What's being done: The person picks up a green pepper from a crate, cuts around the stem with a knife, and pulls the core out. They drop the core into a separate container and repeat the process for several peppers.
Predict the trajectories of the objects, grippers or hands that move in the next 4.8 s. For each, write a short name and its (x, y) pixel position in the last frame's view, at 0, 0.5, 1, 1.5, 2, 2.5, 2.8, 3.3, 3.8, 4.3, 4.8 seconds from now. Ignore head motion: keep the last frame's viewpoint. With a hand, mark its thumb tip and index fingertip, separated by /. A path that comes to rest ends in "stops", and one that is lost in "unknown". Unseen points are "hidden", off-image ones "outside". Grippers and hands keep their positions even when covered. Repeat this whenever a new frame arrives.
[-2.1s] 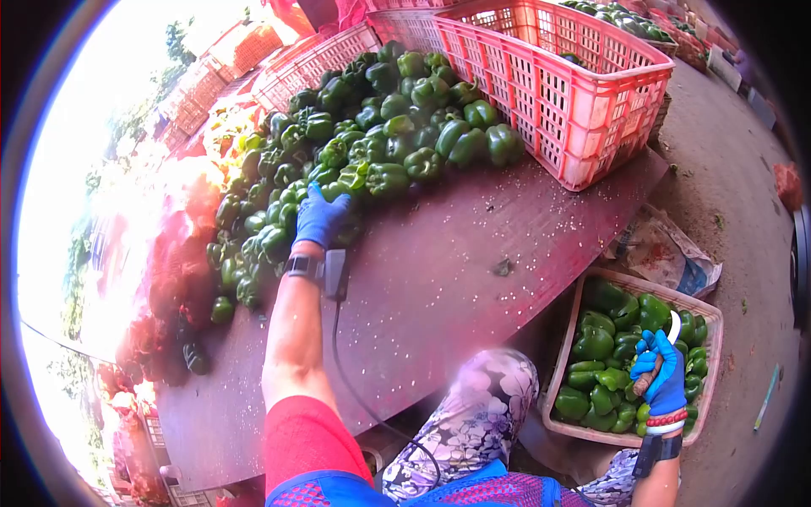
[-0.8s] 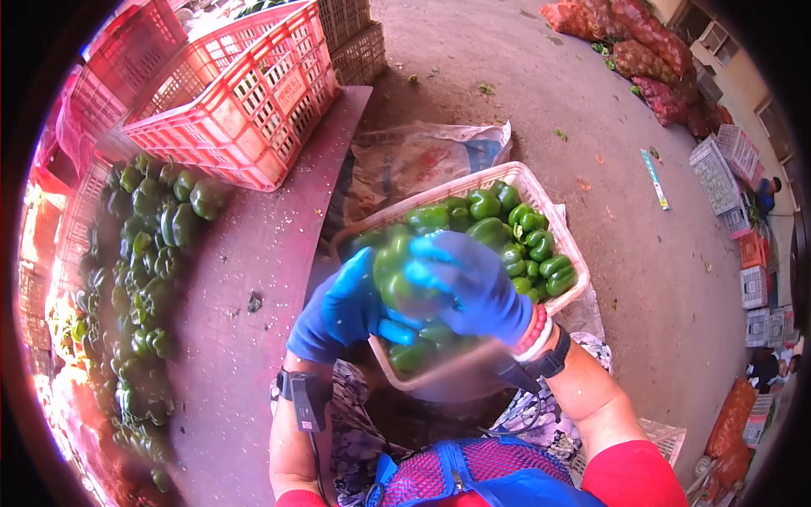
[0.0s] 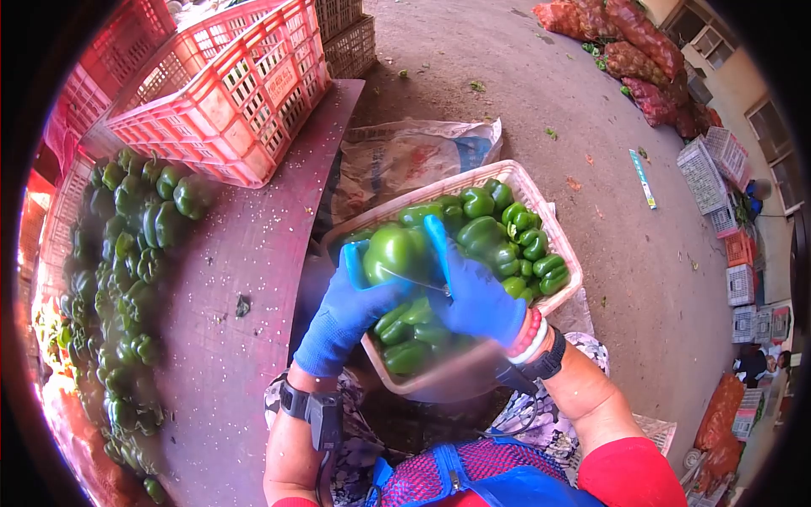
curved knife with wooden handle: (431, 288) (454, 278) (461, 290) (485, 305) (382, 326) (384, 332) (416, 271) (449, 273) (459, 262) (410, 355) (393, 353)
green bell pepper: (398, 259) (372, 252) (425, 293) (385, 292) (291, 251) (296, 244) (364, 246) (404, 269) (410, 265) (302, 223) (318, 220)
left hand: (406, 284)/(383, 246) (375, 276)/(375, 235) (414, 319)/(424, 277) (388, 299)/(387, 282) (252, 258)/(288, 213) (277, 253)/(291, 214) (371, 260)/(364, 236) (413, 280)/(383, 261) (412, 258)/(410, 257) (325, 212)/(330, 227) (339, 213)/(349, 222)
right hand: (436, 291)/(440, 215) (450, 284)/(453, 220) (434, 324)/(407, 269) (530, 229)/(463, 212) (382, 343)/(381, 299) (393, 348)/(376, 305) (395, 275)/(386, 261) (423, 298)/(418, 260) (445, 274)/(429, 276) (422, 373)/(405, 343) (410, 373)/(400, 352)

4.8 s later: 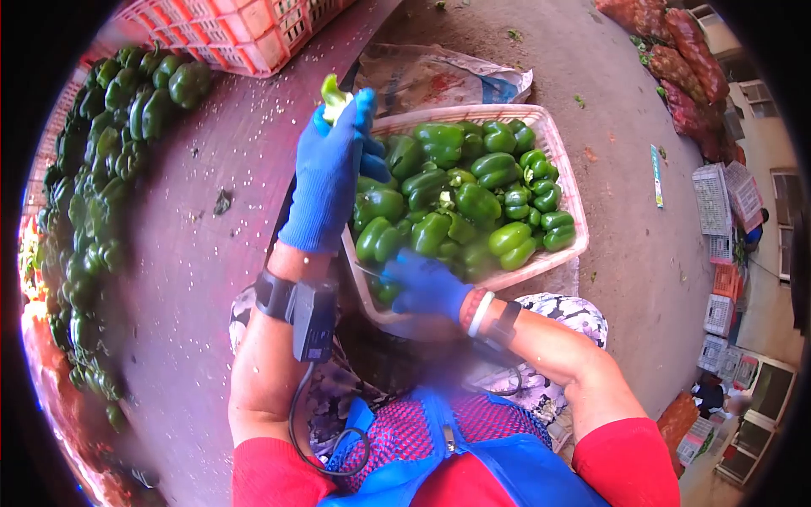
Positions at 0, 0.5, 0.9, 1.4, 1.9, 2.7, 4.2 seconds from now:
curved knife with wooden handle: (383, 276) (479, 195) (438, 201) (481, 171) (498, 174) (515, 175) (419, 196)
green bell pepper: (335, 101) (406, 162) (422, 198) (444, 200) (458, 183) (467, 193) hidden
left hand: (363, 96)/(369, 112) (425, 181)/(410, 167) (431, 201)/(411, 192) (453, 221)/(448, 186) (457, 181)/(458, 188) (461, 169)/(459, 184) (91, 319)/(70, 324)
right hand: (397, 302)/(391, 276) (457, 223)/(450, 212) (434, 213)/(447, 199) (456, 176)/(449, 174) (464, 169)/(468, 164) (481, 167)/(476, 150) (400, 178)/(385, 177)

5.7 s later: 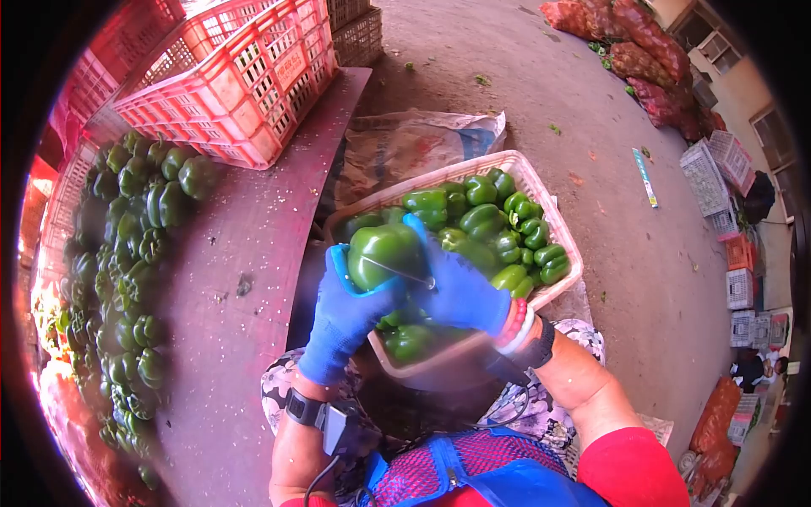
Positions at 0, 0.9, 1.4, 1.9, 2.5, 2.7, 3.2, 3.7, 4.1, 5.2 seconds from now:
curved knife with wooden handle: (422, 280) (473, 246) (493, 280) (436, 330) (474, 267) (461, 270) (484, 234) (593, 233) (594, 245) (460, 263)
green bell pepper: (385, 257) (412, 277) (311, 239) (344, 230) (436, 285) (429, 279) (458, 235) (572, 221) (580, 229) (407, 291)
left hand: (401, 281)/(368, 256) (401, 315)/(404, 259) (271, 245)/(316, 207) (317, 230)/(350, 204) (432, 298)/(439, 256) (429, 294)/(433, 266) (423, 263)/(414, 245) (499, 323)/(505, 281) (496, 305)/(497, 279) (380, 293)/(411, 279)
right hand: (413, 280)/(414, 217) (447, 273)/(414, 237) (468, 283)/(453, 251) (448, 336)/(439, 322) (451, 290)/(435, 271) (431, 300)/(433, 273) (455, 242)/(465, 249) (583, 223)/(564, 228) (593, 223)/(575, 235) (432, 274)/(419, 277)

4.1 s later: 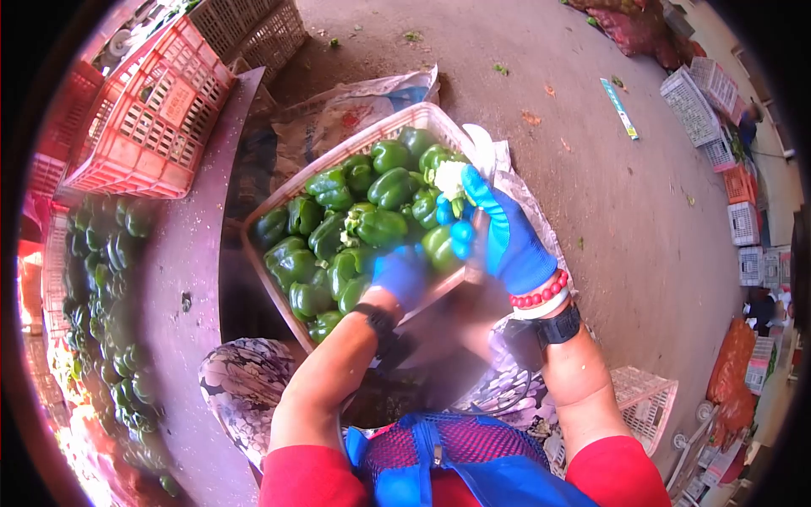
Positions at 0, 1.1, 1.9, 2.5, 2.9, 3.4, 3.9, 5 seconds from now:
curved knife with wooden handle: (479, 196) (284, 260) (317, 244) (212, 307) (265, 277) (280, 281) (310, 280) (322, 234)
green bell pepper: (452, 180) (261, 292) hidden hidden hidden hidden hidden hidden
green bell pepper: hidden hidden (137, 388) (170, 338) (234, 272) (250, 275) (212, 271) (278, 265)
left hand: (416, 278)/(416, 249) (245, 297)/(277, 276) (148, 391)/(127, 380) (167, 352)/(177, 323) (238, 295)/(240, 255) (251, 291)/(253, 270) (217, 286)/(220, 265) (275, 293)/(276, 259)
right hand: (469, 168)/(449, 189) (260, 276)/(261, 279) (302, 219)/(291, 230) (207, 334)/(197, 298) (271, 284)/(239, 232) (290, 285)/(263, 225) (311, 287)/(296, 239) (294, 237)/(291, 249)

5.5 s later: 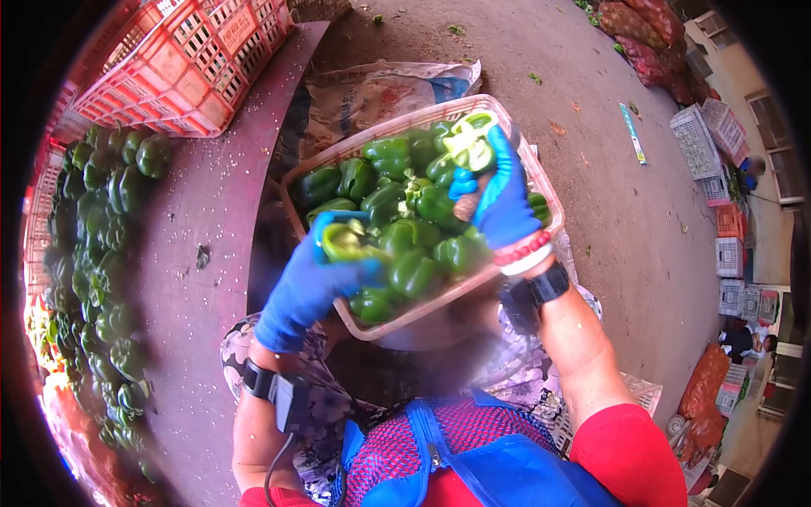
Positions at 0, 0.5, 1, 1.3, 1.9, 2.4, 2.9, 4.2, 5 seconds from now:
curved knife with wooden handle: (471, 196) (557, 205) (542, 203) (491, 234) (460, 204) (369, 161) (354, 154) (396, 183) (448, 160)
green bell pepper: (470, 142) (539, 174) (513, 193) (460, 232) (421, 194) (225, 174) (245, 166) (365, 205) (206, 296)
left hand: (377, 266)/(369, 220) (420, 183)/(385, 171) (450, 176)/(422, 166) (466, 254)/(472, 238) (445, 237)/(425, 225) (217, 169)/(239, 167) (226, 165)/(260, 160) (371, 221)/(367, 197) (216, 313)/(217, 301)
right hand: (495, 129)/(467, 140) (562, 166)/(538, 166) (537, 181)/(513, 184) (468, 243)/(459, 222) (442, 190)/(421, 198) (354, 158)/(371, 142) (350, 164)/(360, 155) (369, 201)/(367, 194) (445, 195)/(446, 174)

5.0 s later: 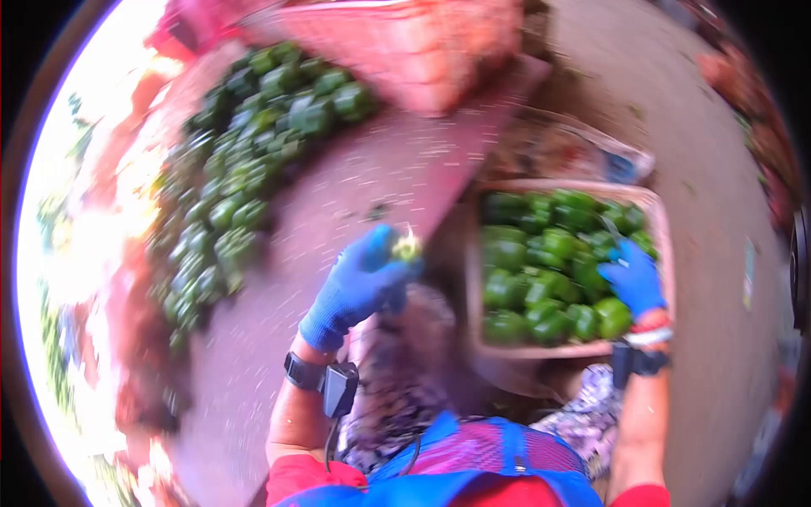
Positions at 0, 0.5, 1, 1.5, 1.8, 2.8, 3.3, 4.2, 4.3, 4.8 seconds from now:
curved knife with wooden handle: (618, 241) (600, 253) (514, 249) (606, 245) (607, 256) (607, 248) (598, 259) (586, 268) (587, 270) (588, 291)
green bell pepper: (237, 248) (242, 246) (437, 234) (550, 269) (556, 266) (559, 259) (550, 223) (550, 264) (550, 265) (554, 287)
left hand: (410, 265)/(412, 256) (235, 241)/(222, 245) (439, 273)/(431, 208) (549, 297)/(546, 238) (562, 292)/(553, 244) (553, 263)/(561, 232) (555, 234)/(561, 208) (547, 286)/(550, 241) (547, 288)/(549, 243) (538, 296)/(543, 264)
right hand: (605, 268)/(611, 252) (603, 229)/(587, 219) (487, 293)/(495, 218) (586, 241)/(574, 236) (591, 238)/(586, 246) (595, 277)/(572, 201) (573, 255)/(594, 216) (554, 295)/(563, 222) (557, 297)/(569, 223) (560, 321)/(563, 255)

